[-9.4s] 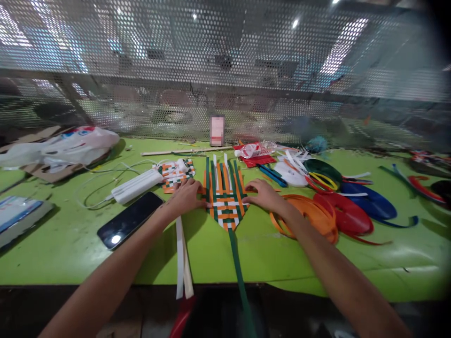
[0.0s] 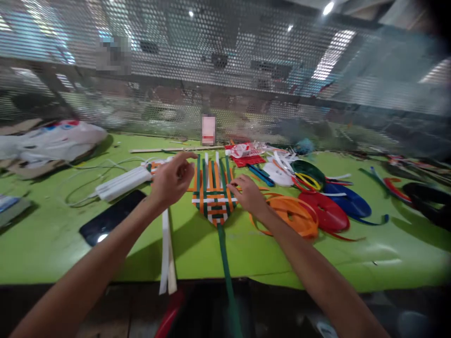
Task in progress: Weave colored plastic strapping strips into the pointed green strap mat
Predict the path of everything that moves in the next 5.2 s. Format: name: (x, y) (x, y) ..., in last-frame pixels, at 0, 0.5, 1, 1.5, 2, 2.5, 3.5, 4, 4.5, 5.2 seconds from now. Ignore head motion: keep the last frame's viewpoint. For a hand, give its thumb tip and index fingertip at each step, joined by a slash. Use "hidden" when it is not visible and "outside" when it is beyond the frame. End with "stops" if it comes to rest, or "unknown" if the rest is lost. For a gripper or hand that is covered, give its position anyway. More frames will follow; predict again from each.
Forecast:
pointed woven strap mat with green tail: (214, 195) (216, 197) (214, 196) (212, 194) (212, 191) (212, 192) (217, 188) (205, 165) (217, 186) (217, 193)
long orange strapping strip: (230, 191) (230, 191) (227, 190) (227, 190) (228, 190) (228, 191) (219, 161) (202, 155) (217, 180) (218, 190)
left hand: (192, 170)/(192, 165) (204, 204)/(194, 191) (202, 200)/(193, 192) (223, 204)/(220, 192) (225, 204)/(221, 191) (224, 201)/(220, 190) (225, 193)/(225, 178) (192, 163)/(189, 161) (204, 194)/(199, 189) (208, 201)/(201, 185)
right hand: (228, 186)/(229, 188) (235, 187)/(236, 185) (227, 198)/(230, 189) (228, 198)/(230, 190) (231, 193)/(238, 193) (231, 191)/(236, 199) (224, 206)/(213, 177) (244, 186)/(242, 167) (239, 178)/(235, 177) (228, 193)/(229, 181)

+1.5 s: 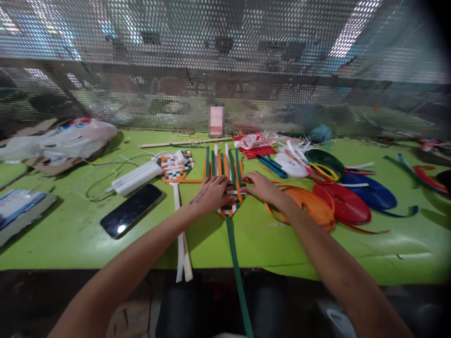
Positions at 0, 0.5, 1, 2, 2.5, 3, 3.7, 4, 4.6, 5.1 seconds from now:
pointed woven strap mat with green tail: (223, 185) (223, 182) (223, 183) (229, 179) (216, 155) (228, 177) (228, 184) stops
long orange strapping strip: (238, 180) (239, 181) (239, 182) (231, 150) (213, 145) (229, 171) (229, 181) stops
left hand: (234, 195)/(231, 182) (237, 194)/(232, 182) (235, 191)/(231, 181) (238, 184)/(237, 168) (203, 153)/(200, 152) (215, 185)/(210, 180) (219, 192)/(212, 176) (217, 191)/(210, 179) (221, 193)/(213, 182) (221, 193)/(212, 183)
right hand: (239, 188)/(241, 180) (242, 184)/(250, 183) (243, 181)/(248, 190) (238, 197)/(225, 168) (258, 176)/(256, 156) (251, 168)/(247, 168) (239, 183)/(240, 171) (240, 186)/(239, 175) (244, 190)/(243, 182) (244, 190)/(244, 183)

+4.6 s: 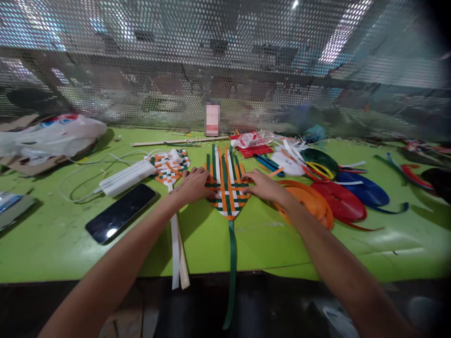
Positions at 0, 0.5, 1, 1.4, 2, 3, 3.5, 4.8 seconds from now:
left hand: (218, 194)/(210, 183) (218, 194)/(209, 184) (217, 220)/(218, 206) (211, 282)/(218, 265) (211, 278)/(216, 261) (209, 279)/(221, 275) (209, 271)/(214, 256) (205, 264)/(216, 257)
right hand: (242, 191)/(241, 182) (242, 191)/(242, 183) (246, 212)/(241, 200) (260, 274)/(248, 256) (284, 270)/(269, 258) (272, 267)/(266, 254) (256, 258)/(245, 252) (259, 261)/(245, 254)

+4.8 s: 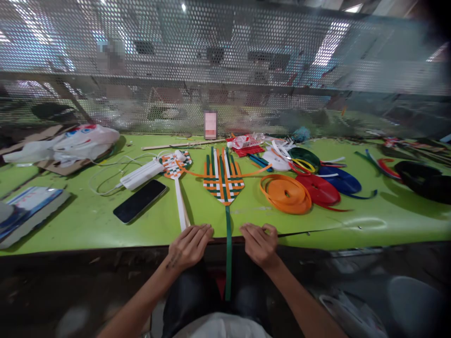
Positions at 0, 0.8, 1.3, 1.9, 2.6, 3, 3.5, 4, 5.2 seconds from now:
left hand: (208, 237)/(216, 231) (218, 203)/(218, 202) (224, 175)/(222, 177) (223, 174)/(220, 177) (223, 170)/(219, 174) (218, 167)/(213, 167) (224, 179)/(214, 176) (224, 181)/(217, 177) (219, 177)/(222, 178)
right hand: (249, 236)/(238, 229) (245, 209)/(243, 211) (229, 168)/(232, 175) (235, 168)/(238, 175) (243, 166)/(239, 167) (233, 176)/(236, 171) (231, 182)/(237, 176) (230, 182)/(237, 176) (234, 175)/(232, 178)

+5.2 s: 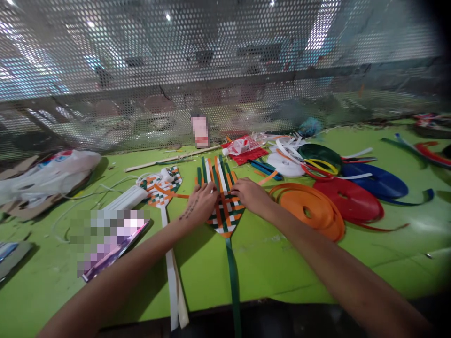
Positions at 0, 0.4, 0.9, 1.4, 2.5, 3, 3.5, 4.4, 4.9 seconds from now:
long orange strapping strip: (225, 194) (225, 194) (227, 195) (224, 197) (234, 191) (245, 185) stops
left hand: (215, 197)/(219, 197) (212, 200)/(218, 198) (231, 205)/(220, 197) (215, 211)/(202, 192) (222, 206)/(215, 193) (246, 203)/(240, 189) stops
right hand: (234, 192)/(231, 195) (234, 192)/(232, 196) (234, 195)/(231, 193) (231, 190)/(232, 191) (245, 181)/(244, 180) (253, 177)/(257, 183) (249, 168)/(244, 175) (251, 171)/(251, 178) (245, 184)/(243, 184)

